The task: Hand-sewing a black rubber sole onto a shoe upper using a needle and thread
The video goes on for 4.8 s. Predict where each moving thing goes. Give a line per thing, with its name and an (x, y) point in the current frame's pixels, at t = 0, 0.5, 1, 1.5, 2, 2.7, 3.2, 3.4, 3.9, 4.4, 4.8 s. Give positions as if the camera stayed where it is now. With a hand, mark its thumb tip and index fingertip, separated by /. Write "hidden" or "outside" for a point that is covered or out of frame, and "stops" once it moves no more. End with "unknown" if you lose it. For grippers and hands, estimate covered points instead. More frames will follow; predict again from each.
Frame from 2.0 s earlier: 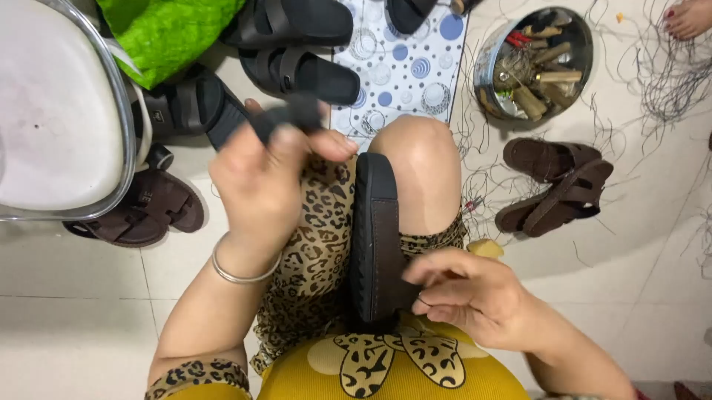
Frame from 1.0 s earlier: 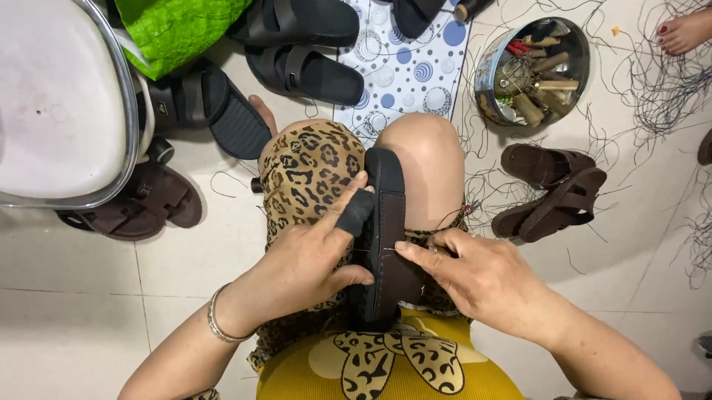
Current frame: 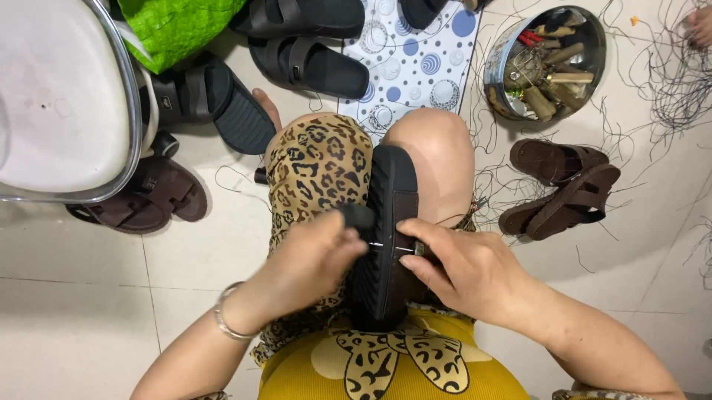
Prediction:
sewing awl: (418, 249) (476, 240) (433, 244) (393, 242) (424, 249) (438, 274) (610, 159) (671, 171) (479, 284) (464, 230) (439, 237)
dark sewing thread: (374, 244) (420, 235) (366, 243) hidden hidden (413, 269) (436, 194) (456, 208) (452, 218) (443, 194) (443, 194)
left hand: (359, 246)/(352, 250) (302, 214)/(298, 191) (371, 270)/(367, 189) (381, 266)/(373, 194) (374, 269)/(369, 253) (344, 238)/(324, 243) (343, 266)/(320, 283) (325, 300)/(306, 313) (307, 60)/(341, 74) (304, 194)/(295, 160) (365, 268)/(371, 184)
right hand: (412, 258)/(412, 221) (468, 256)/(447, 225) (441, 261)/(407, 241) (403, 250)/(404, 231) (428, 255)/(426, 228) (442, 296)/(432, 292) (607, 131)/(603, 136) (647, 154)/(660, 137) (453, 284)/(434, 307) (450, 254)/(429, 225) (440, 257)/(407, 234)

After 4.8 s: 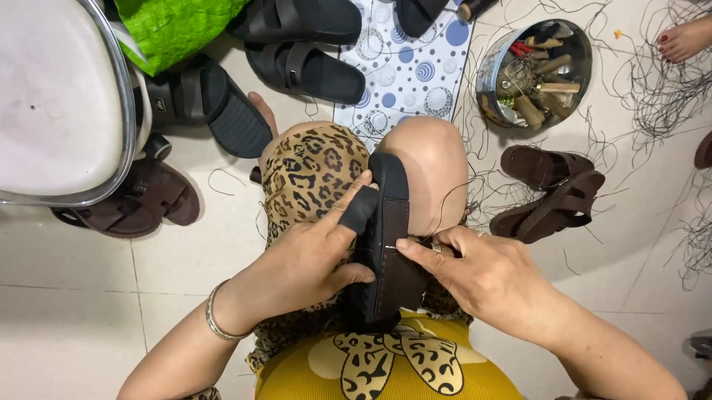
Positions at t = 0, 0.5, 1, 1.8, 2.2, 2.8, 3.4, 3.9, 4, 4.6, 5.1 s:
brown sandal with black rubber sole: (386, 242) (384, 244) (384, 250) (395, 256) (395, 256) (395, 256) (395, 256) (392, 250) stops
sewing awl: (437, 247) (394, 244) (409, 250) (466, 244) (565, 171) (469, 299) (454, 247) (444, 245) (444, 246) (423, 244) (525, 256)
dark sewing thread: (445, 202) (445, 202) (443, 210) (430, 246) (437, 219) (423, 255) (370, 250) (369, 249) (367, 248) (374, 244) (426, 250)
left hand: (363, 277)/(371, 194) (371, 273)/(371, 188) (367, 256)/(366, 249) (425, 281)/(413, 289) (343, 257)/(348, 230) (346, 129)/(360, 103) (345, 237)/(299, 236) (368, 271)/(370, 195) (368, 269)/(372, 184) (355, 279)/(353, 277) (341, 225)/(330, 231)
right hand: (437, 266)/(406, 244) (400, 250)/(399, 229) (412, 255)/(404, 229) (448, 254)/(437, 262) (552, 143)/(556, 150) (429, 302)/(425, 300) (441, 267)/(417, 242) (444, 265)/(411, 242) (453, 269)/(413, 234) (416, 253)/(415, 223) (519, 274)/(494, 224)

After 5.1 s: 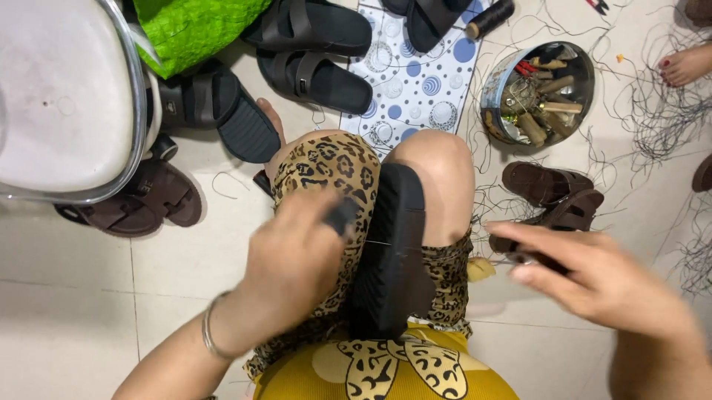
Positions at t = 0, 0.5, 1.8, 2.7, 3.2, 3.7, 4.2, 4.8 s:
sewing awl: (525, 259) (458, 262) (432, 258) (448, 242) (446, 242) (428, 243) (574, 220) (448, 243)
dark sewing thread: (428, 250) (417, 274) (439, 246) (457, 217) (457, 217) (383, 238) (377, 244) hidden
left hand: (348, 221)/(337, 225) (415, 367)/(375, 353) (378, 193)/(377, 202) (375, 272)/(386, 184) (380, 264)/(383, 200) (350, 291)/(361, 282) (352, 230)/(358, 200) (378, 274)/(386, 258)
right hand: (519, 276)/(494, 228) (431, 275)/(412, 272) (433, 270)/(430, 264) (440, 261)/(416, 237) (456, 261)/(417, 228) (424, 247)/(422, 216) (578, 232)/(572, 192) (449, 260)/(418, 230)

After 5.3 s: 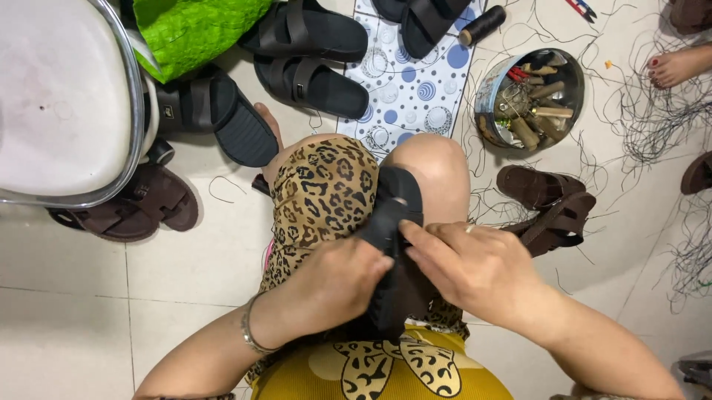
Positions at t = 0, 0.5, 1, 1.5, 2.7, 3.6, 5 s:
sewing awl: (412, 241) (476, 243) (503, 257) (470, 248) hidden (444, 232) (478, 249)
dark sewing thread: hidden (418, 247) (428, 260) (426, 263) (417, 213) (451, 202) (453, 203)
left hand: (383, 262)/(375, 262) (428, 294)/(422, 294) (425, 329)/(416, 327) (408, 314)/(406, 318) (269, 20)/(302, 34) (371, 259)/(377, 197) (355, 219)/(359, 195)
right hand: (421, 244)/(413, 219) (447, 256)/(451, 264) (483, 266)/(477, 276) (449, 259)/(439, 265) (444, 207)/(446, 243) (445, 249)/(411, 222) (456, 259)/(453, 266)

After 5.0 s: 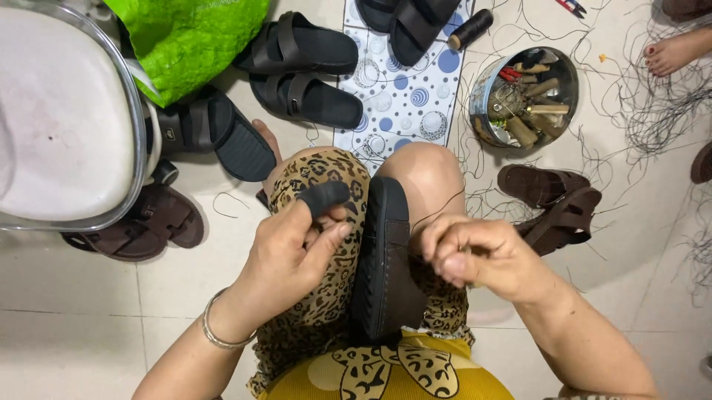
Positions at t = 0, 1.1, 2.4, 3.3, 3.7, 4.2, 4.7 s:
sewing awl: (467, 253) (425, 286) (394, 231) (530, 239) (503, 259) (435, 232) (435, 230)
dark sewing thread: (439, 209) (444, 224) (422, 176) (432, 186) (422, 185) (413, 181) (413, 181)
left hand: (342, 231)/(344, 207) (343, 106)/(329, 126) (377, 260)/(352, 232) (300, 211)/(292, 176) (304, 243)/(299, 250) (353, 252)/(307, 275) (376, 256)/(349, 236)
right hand: (446, 265)/(444, 272) (428, 292)/(422, 290) (403, 238)/(409, 221) (531, 256)/(503, 206) (498, 276)/(466, 256) (435, 245)/(402, 227) (439, 249)/(406, 222)

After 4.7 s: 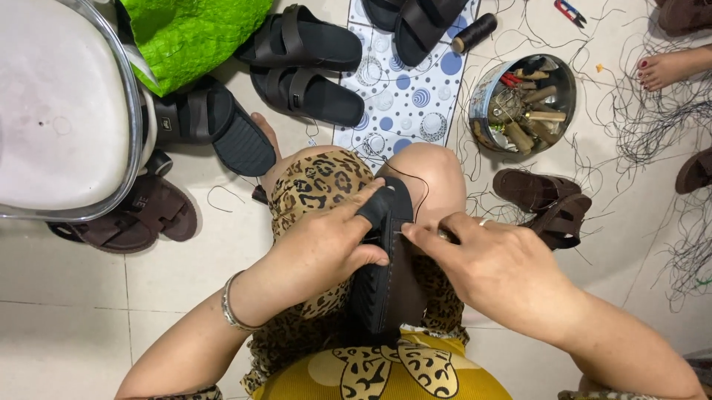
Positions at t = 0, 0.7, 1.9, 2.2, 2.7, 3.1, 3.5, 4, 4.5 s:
brown sandal with black rubber sole: (386, 260) (397, 259) (394, 233) (394, 233) (394, 233) (394, 233) (394, 233) (394, 233) (390, 264)
sewing awl: (443, 233) (417, 236) (463, 204) (456, 224) (451, 225) (475, 206) (462, 257) (453, 249) (443, 240)
dark sewing thread: (418, 182) (418, 180) (407, 217) (406, 233) (401, 237) (415, 218) (407, 231) (416, 227) (371, 235)
left hand: (383, 257)/(356, 235) (382, 252)/(378, 251) (421, 257)/(417, 262) (425, 276)/(423, 276) (418, 267)/(445, 264) (362, 258)/(364, 225) (366, 241)/(378, 254) (295, 50)/(315, 70) (377, 273)/(371, 208)
right hand: (446, 252)/(415, 224) (431, 239)/(426, 213) (441, 211)/(430, 214) (432, 240)/(429, 240) (424, 242)/(413, 239) (475, 186)/(476, 189) (430, 256)/(430, 213) (449, 226)/(457, 258) (436, 261)/(411, 237)

